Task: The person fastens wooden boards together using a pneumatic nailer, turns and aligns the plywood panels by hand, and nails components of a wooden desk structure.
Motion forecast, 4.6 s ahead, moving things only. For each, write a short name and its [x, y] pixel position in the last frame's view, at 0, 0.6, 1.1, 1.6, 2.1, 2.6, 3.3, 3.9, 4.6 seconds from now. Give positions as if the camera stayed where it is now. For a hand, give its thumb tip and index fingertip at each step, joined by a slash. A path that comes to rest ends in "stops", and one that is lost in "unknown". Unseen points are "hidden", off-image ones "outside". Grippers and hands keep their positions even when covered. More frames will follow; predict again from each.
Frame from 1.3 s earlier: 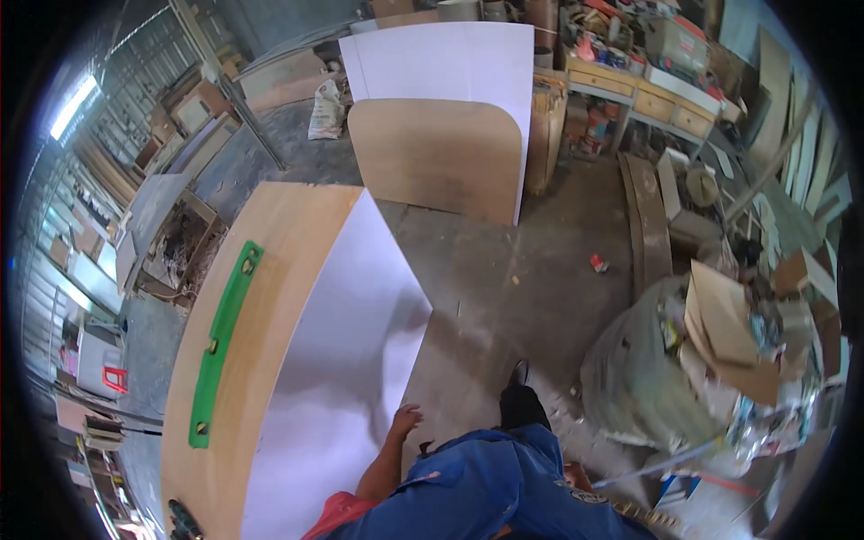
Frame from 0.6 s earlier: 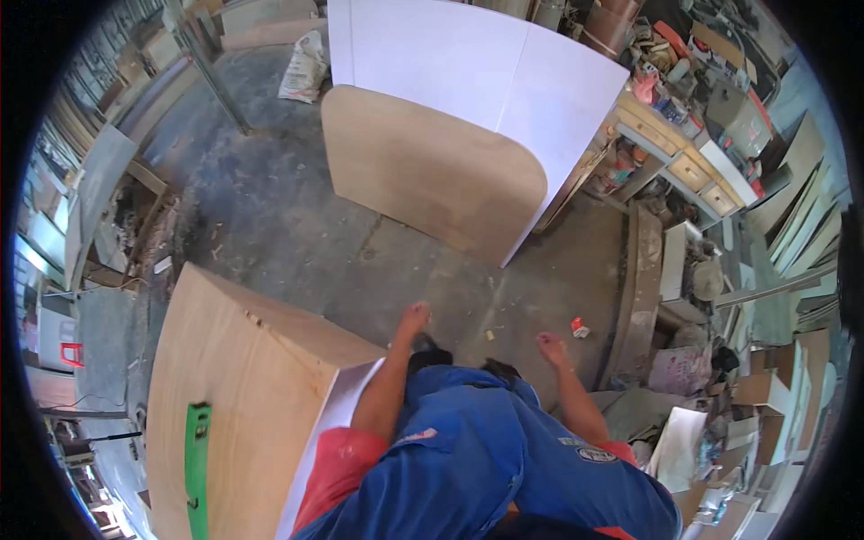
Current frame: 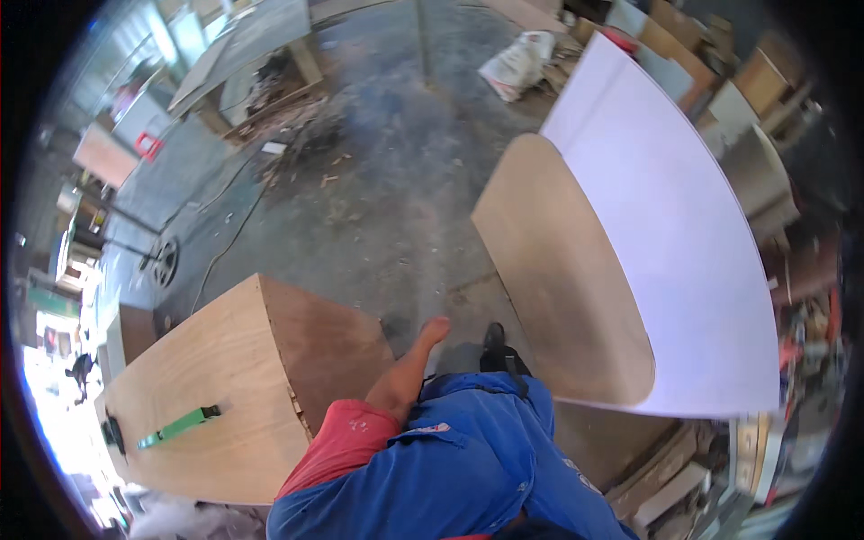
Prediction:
left hand: [463, 332]/[461, 332] [419, 290]/[416, 295] [314, 224]/[314, 225] [295, 273]/[298, 273] [240, 249]/[243, 253] [180, 221]/[180, 224] [182, 189]/[183, 192] [183, 126]/[185, 127] [206, 106]/[208, 107]
right hand: [542, 440]/[540, 441] [503, 178]/[502, 180] [453, 228]/[456, 229] [327, 136]/[331, 137] [257, 167]/[263, 167] [201, 144]/[204, 144] [187, 113]/[189, 111] [214, 74]/[220, 70] [226, 56]/[229, 56]

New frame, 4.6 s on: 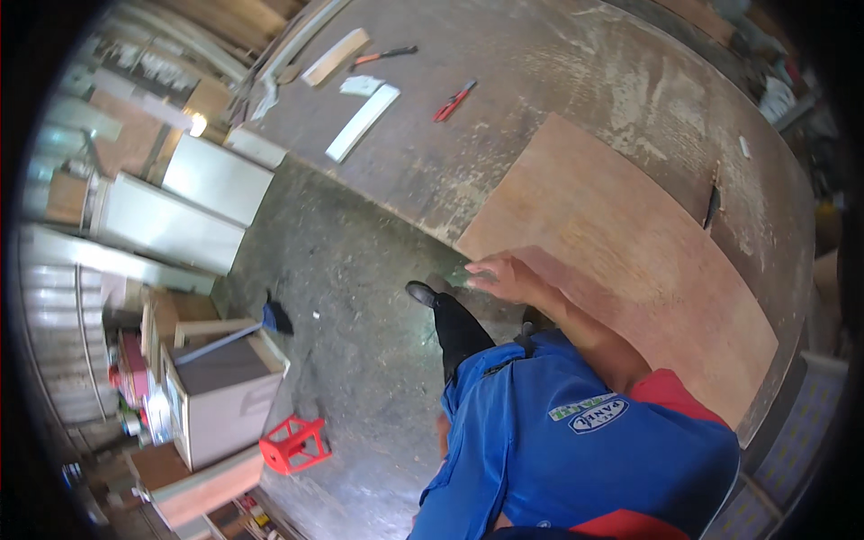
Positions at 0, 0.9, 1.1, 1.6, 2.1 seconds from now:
long reddish-brown plywood panel: [628, 256] [632, 280] [638, 291] [628, 281] [629, 295]
left hand: [443, 403]/[445, 398] [501, 207]/[505, 203] [503, 218]/[510, 211] [479, 213]/[479, 209] [486, 199]/[493, 186]
right hand: [477, 278]/[474, 267] [560, 322]/[577, 320] [569, 377]/[583, 383] [636, 389]/[633, 371] [664, 401]/[665, 382]

